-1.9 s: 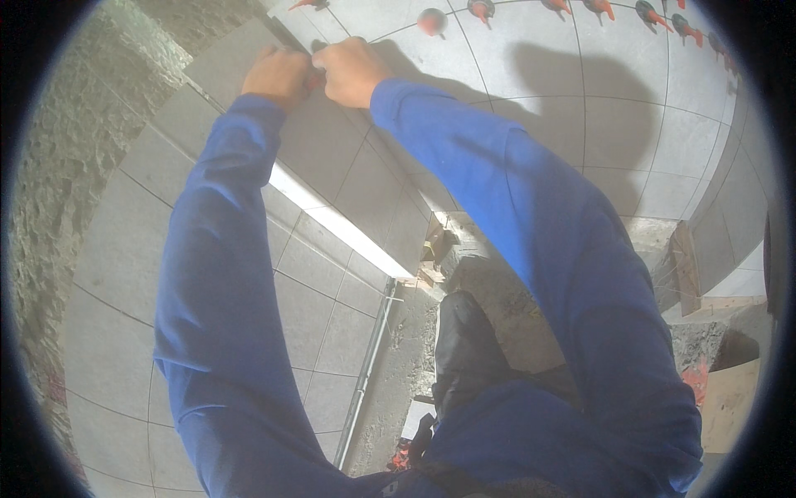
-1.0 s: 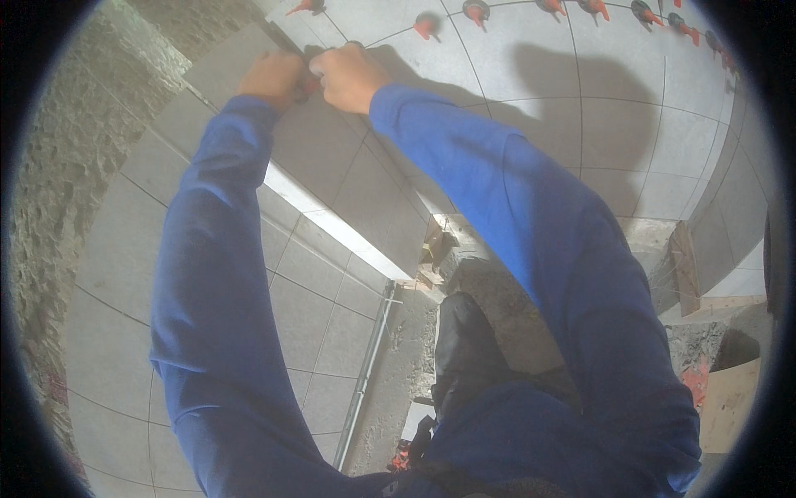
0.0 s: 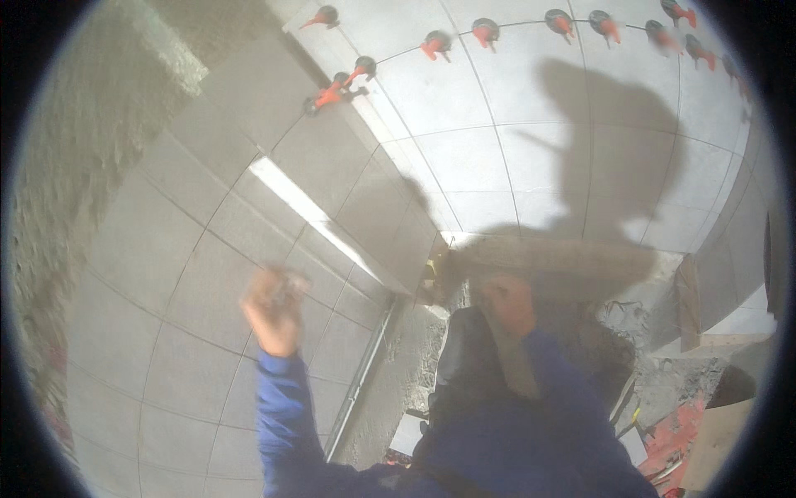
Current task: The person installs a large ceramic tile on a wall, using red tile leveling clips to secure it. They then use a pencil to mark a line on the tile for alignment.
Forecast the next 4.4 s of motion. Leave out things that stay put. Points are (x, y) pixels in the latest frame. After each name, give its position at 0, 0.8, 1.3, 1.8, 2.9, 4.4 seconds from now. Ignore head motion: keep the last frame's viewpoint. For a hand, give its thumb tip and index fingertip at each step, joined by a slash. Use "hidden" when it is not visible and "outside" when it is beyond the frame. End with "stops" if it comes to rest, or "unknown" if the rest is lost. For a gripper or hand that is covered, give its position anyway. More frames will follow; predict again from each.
red and black tile leveling clip: hidden hidden hidden hidden (389, 425) (449, 327)
left hand: (287, 286)/(293, 277) (424, 436)/(417, 426) (411, 465)/(403, 465) (396, 460)/(390, 461) (391, 428)/(383, 425) (446, 348)/(440, 310)
right hand: (484, 288)/(486, 280) (553, 374)/(554, 374) (574, 393)/(578, 387) (570, 391)/(575, 389) (524, 366)/(531, 351) (460, 326)/(459, 325)

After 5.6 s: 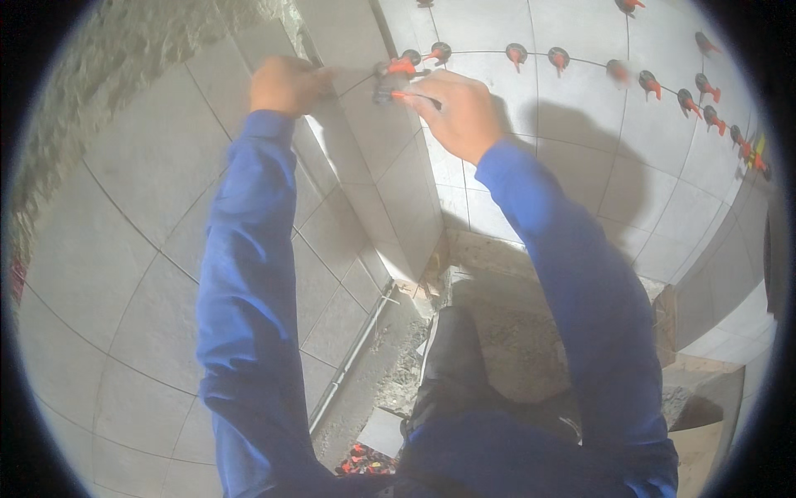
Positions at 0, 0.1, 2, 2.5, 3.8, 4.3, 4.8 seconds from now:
red and black tile leveling clip: (391, 95) (387, 92) (371, 85) (360, 84) (363, 82) (362, 86) (369, 82)
left hand: (334, 70)/(314, 85) (337, 73)/(318, 87) (339, 68)/(324, 80) (338, 67)/(320, 78) (359, 87)/(354, 77) (358, 82)/(352, 65) (361, 90)/(355, 78)
right hand: (415, 104)/(412, 97) (406, 96)/(404, 90) (400, 89)/(398, 89) (386, 85)/(375, 81) (382, 80)/(378, 81) (384, 86)/(382, 86) (383, 82)/(377, 80)

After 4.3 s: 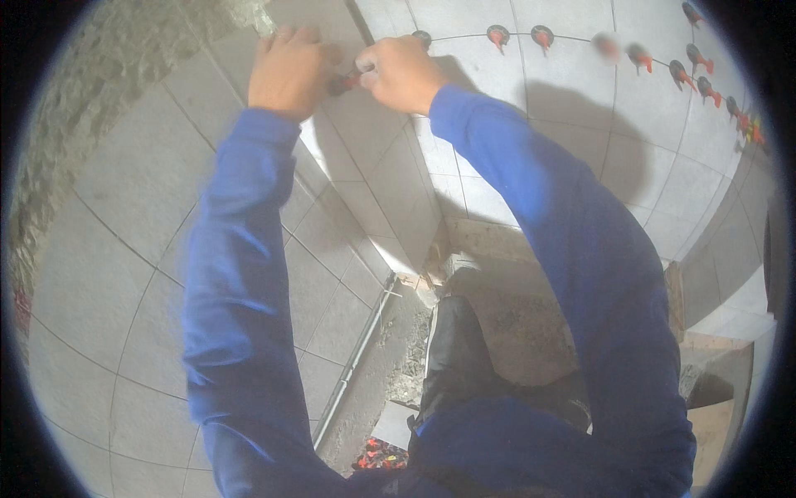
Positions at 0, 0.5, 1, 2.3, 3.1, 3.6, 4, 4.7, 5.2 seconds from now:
left hand: (340, 79)/(332, 62) (345, 86)/(337, 74) (326, 71)/(326, 57) (343, 83)/(329, 73) (333, 81)/(332, 76) (343, 86)/(335, 69) (342, 90)/(334, 79) (339, 80)/(338, 65) (319, 108)/(305, 101)
right hand: (367, 79)/(365, 80) (366, 76)/(359, 75) (366, 76)/(362, 74) (368, 75)/(367, 82) (370, 81)/(368, 80) (363, 77)/(364, 75) (363, 75)/(362, 76) (361, 73)/(361, 71) (407, 61)/(410, 65)

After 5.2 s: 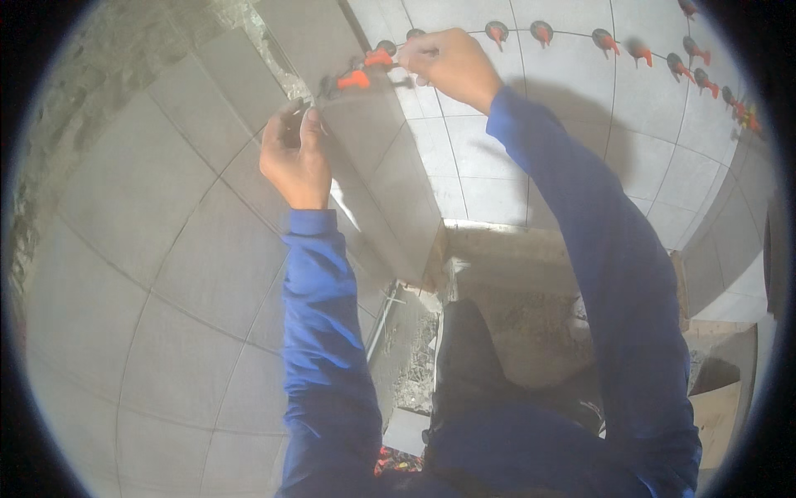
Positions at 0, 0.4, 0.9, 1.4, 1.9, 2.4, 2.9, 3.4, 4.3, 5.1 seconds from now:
left hand: (313, 113)/(298, 107) (318, 101)/(309, 106) (313, 100)/(312, 114) (281, 122)/(289, 122) (275, 115)/(278, 126) (290, 109)/(281, 127) (291, 103)/(278, 119) stops
right hand: (403, 62)/(406, 66) (396, 41)/(393, 43) (371, 37)/(374, 44) (365, 68)/(372, 49) (343, 41)/(349, 42) (350, 60)/(351, 63) (352, 56)/(353, 60) (349, 66)/(356, 48) (351, 70)/(355, 52) (352, 54)/(353, 57)

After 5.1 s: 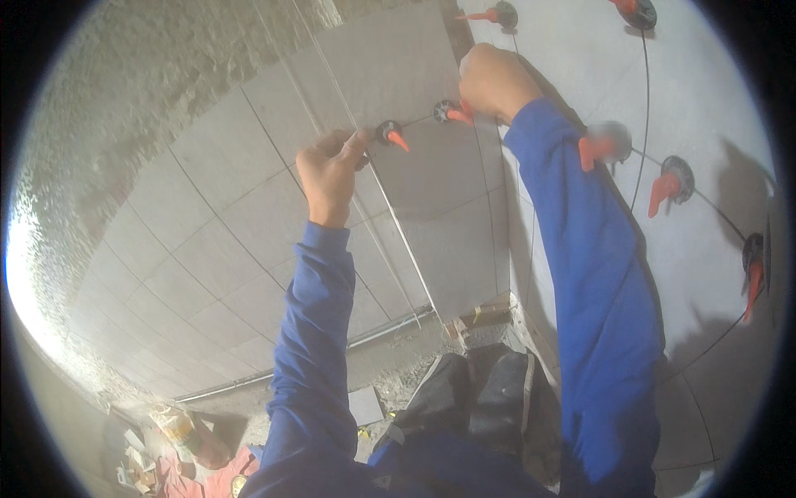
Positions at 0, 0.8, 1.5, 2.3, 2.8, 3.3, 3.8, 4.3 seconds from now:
left hand: (366, 131)/(363, 137) (341, 161)/(335, 147) (341, 189)/(336, 178) (356, 135)/(352, 126) (334, 149)/(342, 111) (314, 142)/(321, 101) (316, 135)/(322, 100) (335, 143)/(343, 106)
right hand: (471, 90)/(475, 92) (470, 86)/(473, 87) (501, 146)/(489, 107) (477, 363)/(475, 356) (447, 429)/(443, 419) (442, 451)/(436, 442) (444, 451)/(438, 442) (448, 447)/(442, 438)

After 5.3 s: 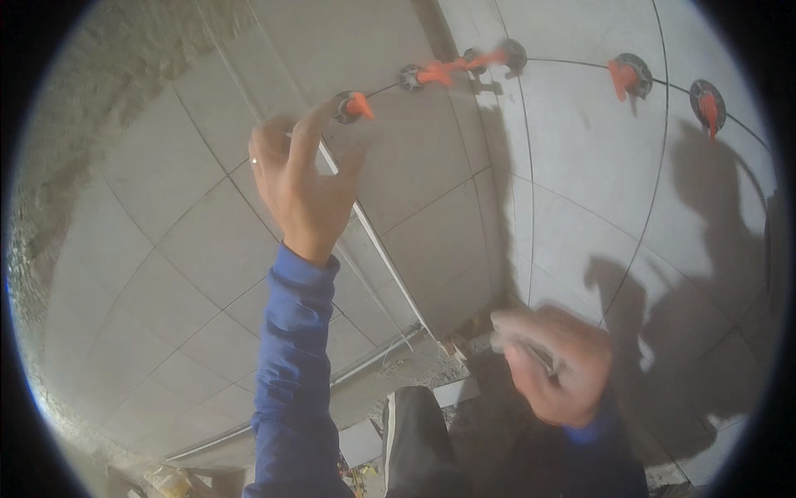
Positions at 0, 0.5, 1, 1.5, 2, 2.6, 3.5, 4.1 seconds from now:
left hand: (353, 144)/(333, 107) (354, 115)/(356, 98) (346, 115)/(356, 100) (349, 118)/(362, 94) (350, 109)/(364, 110) (354, 109)/(361, 98) (352, 113)/(363, 96) (344, 99)/(372, 73)
right hand: (520, 343)/(503, 321) (372, 123)/(385, 106) (375, 108)/(389, 116) (387, 113)/(403, 124) (383, 119)/(398, 124) (391, 119)/(390, 117) (390, 119)/(392, 121) (383, 121)/(397, 116)

